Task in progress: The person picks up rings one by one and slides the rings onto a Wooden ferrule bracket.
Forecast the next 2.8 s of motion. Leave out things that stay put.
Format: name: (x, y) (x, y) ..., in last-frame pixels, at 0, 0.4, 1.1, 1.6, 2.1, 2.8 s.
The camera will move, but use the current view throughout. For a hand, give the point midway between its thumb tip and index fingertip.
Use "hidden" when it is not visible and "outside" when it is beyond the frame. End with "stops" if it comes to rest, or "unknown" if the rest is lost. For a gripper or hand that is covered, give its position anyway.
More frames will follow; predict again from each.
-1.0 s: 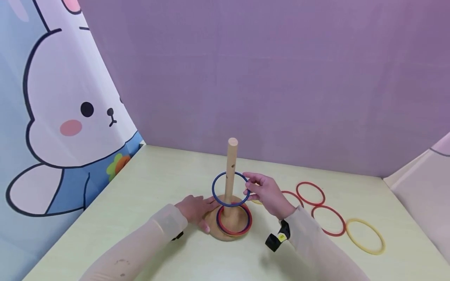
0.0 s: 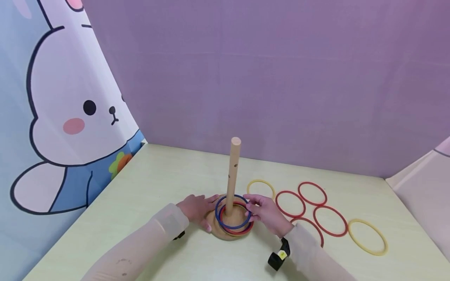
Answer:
right hand: (244, 201) (246, 205) (248, 207) (247, 208) (245, 209) (264, 207)

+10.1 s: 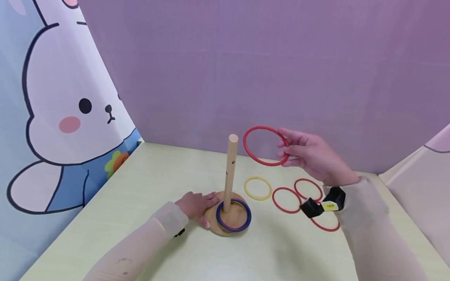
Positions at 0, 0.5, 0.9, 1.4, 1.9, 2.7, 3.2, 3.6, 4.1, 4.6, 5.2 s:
red plastic ring: (266, 146) (262, 134) (254, 135) (244, 137) (238, 143) (238, 149) (237, 154) (237, 157) (234, 164) (235, 170) (233, 178)
right hand: (280, 138) (275, 130) (267, 130) (259, 132) (252, 137) (251, 143) (250, 147) (249, 151) (246, 157) (246, 163) (244, 172)

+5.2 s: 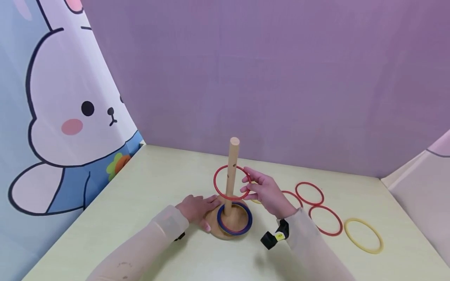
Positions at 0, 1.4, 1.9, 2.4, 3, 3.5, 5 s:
red plastic ring: (233, 183) (232, 200) (233, 205) (235, 210) (235, 214) (236, 214) (236, 217)
right hand: (244, 177) (243, 195) (244, 199) (246, 204) (246, 207) (246, 206) (253, 198)

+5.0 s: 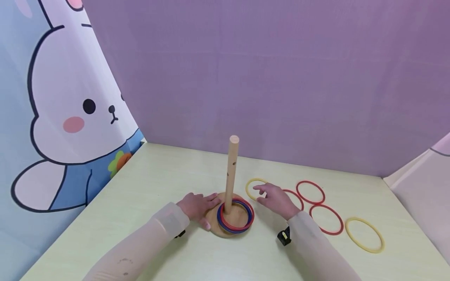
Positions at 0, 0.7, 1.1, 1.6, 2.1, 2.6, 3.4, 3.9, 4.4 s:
yellow plastic ring: (259, 190) (259, 190) (259, 190) (259, 196) (264, 212) (269, 232) stops
right hand: (254, 195) (255, 200) (257, 203) (259, 209) (267, 229) (278, 249) (283, 227) (283, 224) (279, 226)

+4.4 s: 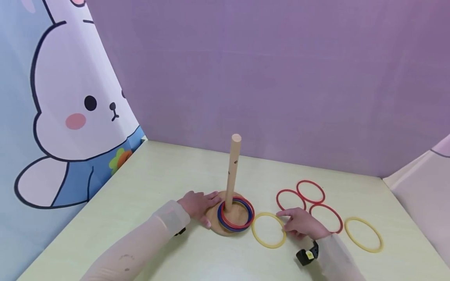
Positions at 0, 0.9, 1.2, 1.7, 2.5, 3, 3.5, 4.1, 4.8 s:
yellow plastic ring: (269, 230) (269, 229) (269, 229) (273, 228) (277, 206) (276, 185) (281, 171) (279, 150) (259, 138)
right hand: (278, 225) (277, 224) (277, 224) (280, 221) (285, 197) (288, 176) (293, 163) (293, 144) (274, 134)

